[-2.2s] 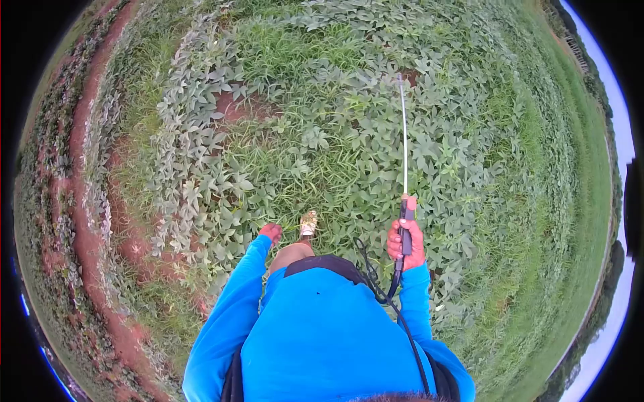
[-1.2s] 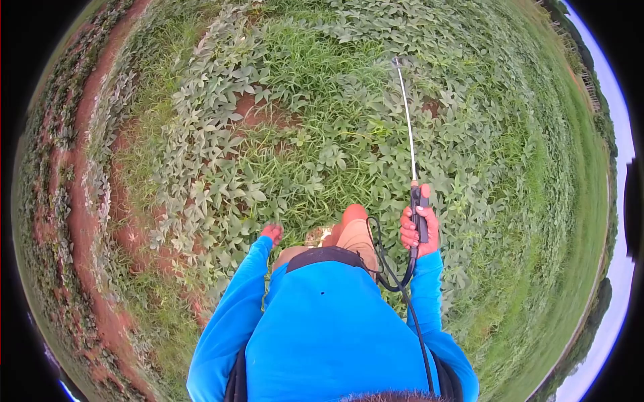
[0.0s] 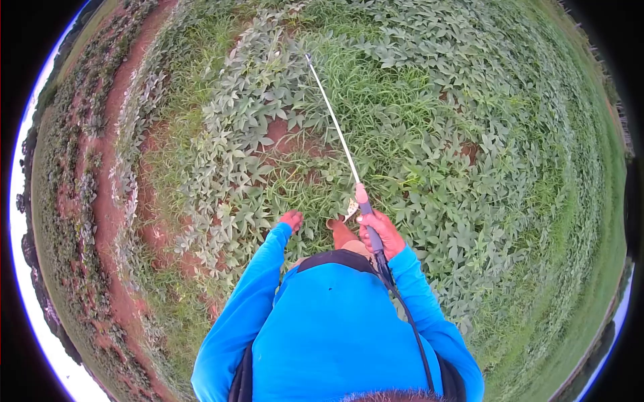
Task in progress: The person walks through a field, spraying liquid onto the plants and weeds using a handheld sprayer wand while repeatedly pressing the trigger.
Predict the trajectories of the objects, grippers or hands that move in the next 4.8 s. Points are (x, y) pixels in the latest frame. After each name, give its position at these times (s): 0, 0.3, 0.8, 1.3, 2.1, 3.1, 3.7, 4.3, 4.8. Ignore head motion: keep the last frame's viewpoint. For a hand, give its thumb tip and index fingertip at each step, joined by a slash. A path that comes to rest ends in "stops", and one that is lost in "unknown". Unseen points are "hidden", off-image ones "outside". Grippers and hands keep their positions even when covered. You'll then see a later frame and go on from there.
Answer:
sprayer wand with black and orange handle: (355, 175) (407, 175) (429, 131) (379, 88) (406, 51) outside outside outside outside
left hand: (302, 213)/(303, 218) (317, 216)/(318, 222) (308, 194)/(310, 200) (290, 169)/(292, 175) (316, 130)/(317, 137) (317, 80)/(318, 87) (319, 63)/(321, 69) (315, 42)/(315, 48) (309, 5)/(309, 9)
right hand: (363, 218)/(363, 220) (399, 217)/(400, 222) (424, 162)/(421, 170) (392, 118)/(390, 127) (409, 73)/(408, 81) outside (399, 1)/(400, 5) outside outside

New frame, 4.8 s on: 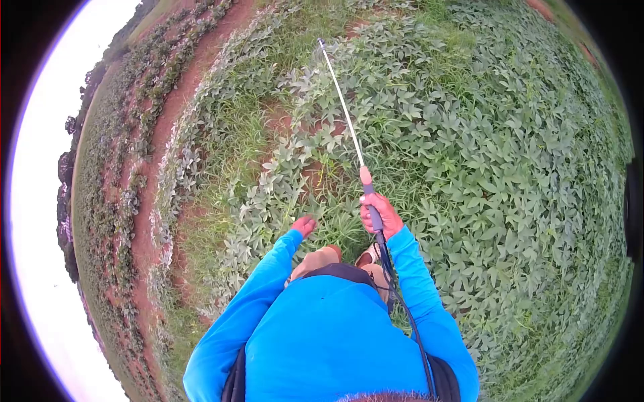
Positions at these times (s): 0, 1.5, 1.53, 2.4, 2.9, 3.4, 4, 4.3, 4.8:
sprayer wand with black and orange handle: (360, 158) (456, 110) (451, 104) (466, 95) (487, 123) (444, 83) (462, 40) (499, 54) (491, 34)
left hand: (314, 220)/(314, 223) (377, 154)/(377, 160) (378, 151)/(377, 156) (378, 124)/(380, 128) (382, 119)/(382, 125) (380, 113)/(379, 119) (391, 84)/(391, 88) (404, 65)/(402, 71) (405, 56)/(404, 60)
right hand: (365, 198)/(364, 204) (461, 138)/(458, 146) (457, 132)/(454, 139) (480, 113)/(474, 117) (487, 133)/(483, 140) (449, 95)/(451, 102) (475, 50)/(476, 58) (505, 63)/(507, 69) (498, 43)/(499, 48)

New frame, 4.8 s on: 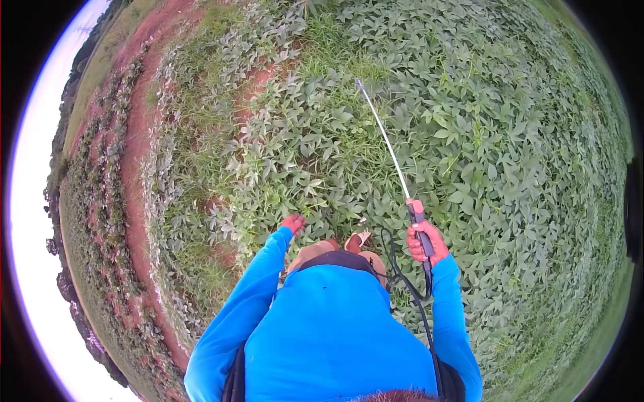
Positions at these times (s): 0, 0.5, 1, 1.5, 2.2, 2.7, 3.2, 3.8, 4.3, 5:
sprayer wand with black and orange handle: (406, 190) (327, 157) (404, 121) (446, 38) (383, 43) (340, 33) (371, 13) outside outside outside
left hand: (303, 218)/(304, 222) (295, 213)/(296, 216) (315, 180)/(316, 186) (335, 122)/(336, 126) (326, 127)/(328, 133) (325, 111)/(327, 115) (323, 87)/(325, 92) (315, 39)/(316, 45) (315, 27)/(316, 31) (331, 21)/(332, 25)
right hand: (416, 225)/(417, 235) (352, 190)/(354, 198) (405, 155)/(409, 164) (446, 57)/(446, 66) (403, 57)/(401, 65) (370, 36)/(371, 45) (390, 19)/(393, 25) outside outside outside

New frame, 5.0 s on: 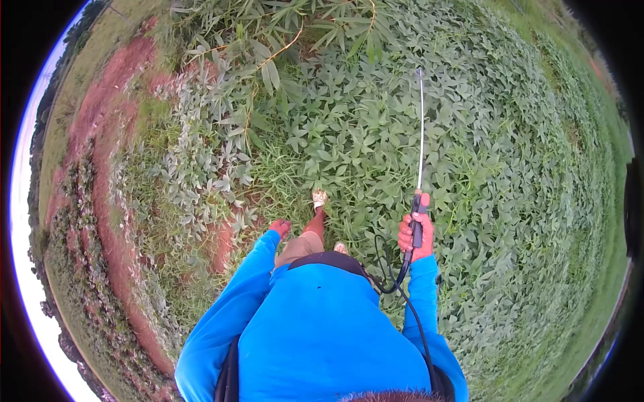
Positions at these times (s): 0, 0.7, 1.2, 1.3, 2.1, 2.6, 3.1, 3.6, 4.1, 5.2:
sprayer wand with black and orange handle: (420, 181) (315, 103) (266, 89) (259, 90) (295, 81) (349, 34) (366, 10) (350, 19) (333, 38) (318, 56)
left hand: (288, 224)/(290, 226) (265, 184)/(267, 185) (259, 170)/(262, 173) (256, 170)/(259, 174) (257, 175)/(261, 180) (272, 139)/(274, 145) (265, 130)/(266, 137) (269, 127)/(270, 133) (268, 142)/(268, 147) (276, 137)/(277, 142)
right hand: (418, 215)/(412, 222) (333, 118)/(332, 127) (284, 95)/(284, 104) (278, 95)/(278, 104) (302, 94)/(308, 100) (348, 42)/(349, 49) (363, 20)/(361, 25) (360, 26)/(354, 31) (340, 45)/(335, 50) (330, 64)/(327, 71)

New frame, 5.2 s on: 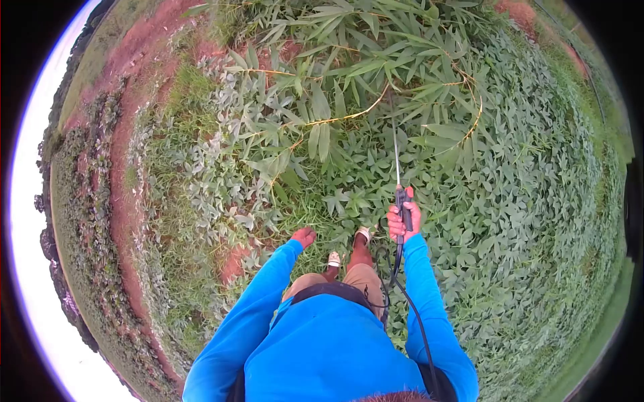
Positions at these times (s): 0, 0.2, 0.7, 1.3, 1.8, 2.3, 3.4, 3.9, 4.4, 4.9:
sprayer wand with black and orange handle: (399, 180) (379, 222) (387, 311) (478, 334) (531, 297) (572, 257) (610, 167) (615, 146) (612, 136) (612, 152)
left hand: (315, 235)/(314, 235) (317, 245)/(317, 247) (314, 271)/(312, 273) (368, 240)/(365, 241) (406, 195)/(399, 194) (437, 227)/(429, 225) (518, 197)/(515, 201) (538, 150)/(536, 154) (558, 127)/(555, 130) (567, 127)/(566, 131)
right hand: (407, 203)/(399, 212) (392, 254)/(385, 261) (389, 343)/(390, 348) (463, 370)/(460, 368) (510, 322)/(504, 324) (560, 274)/(554, 275) (612, 191)/(609, 194) (614, 154)/(612, 154) (614, 149)/(613, 151) (617, 164)/(617, 167)

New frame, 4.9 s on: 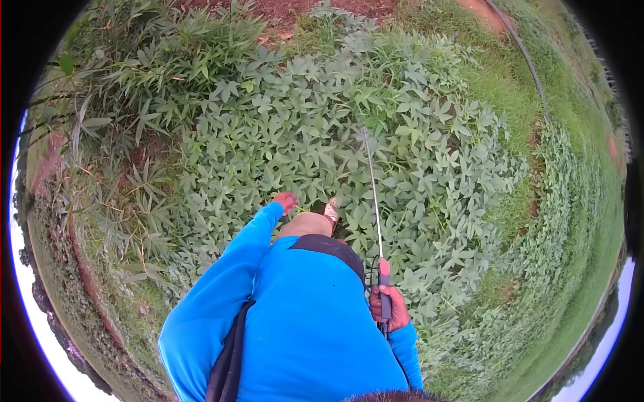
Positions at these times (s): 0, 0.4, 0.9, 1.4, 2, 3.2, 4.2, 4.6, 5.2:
sprayer wand with black and orange handle: (381, 250) (378, 134) (319, 29) outside outside outside (373, 12) outside outside
left hand: (296, 197)/(295, 202) (284, 185)/(286, 189) (270, 221)/(274, 223) (235, 146)/(241, 150) (254, 169)/(258, 174) (256, 138)/(259, 145) (260, 150)/(265, 154) (249, 168)/(254, 172) (259, 189)/(265, 192)
right hand: (382, 287)/(379, 293) (396, 170)/(393, 183) (331, 45)/(332, 58) (368, 1)/(366, 11) outside outside (377, 22)/(377, 32) outside outside

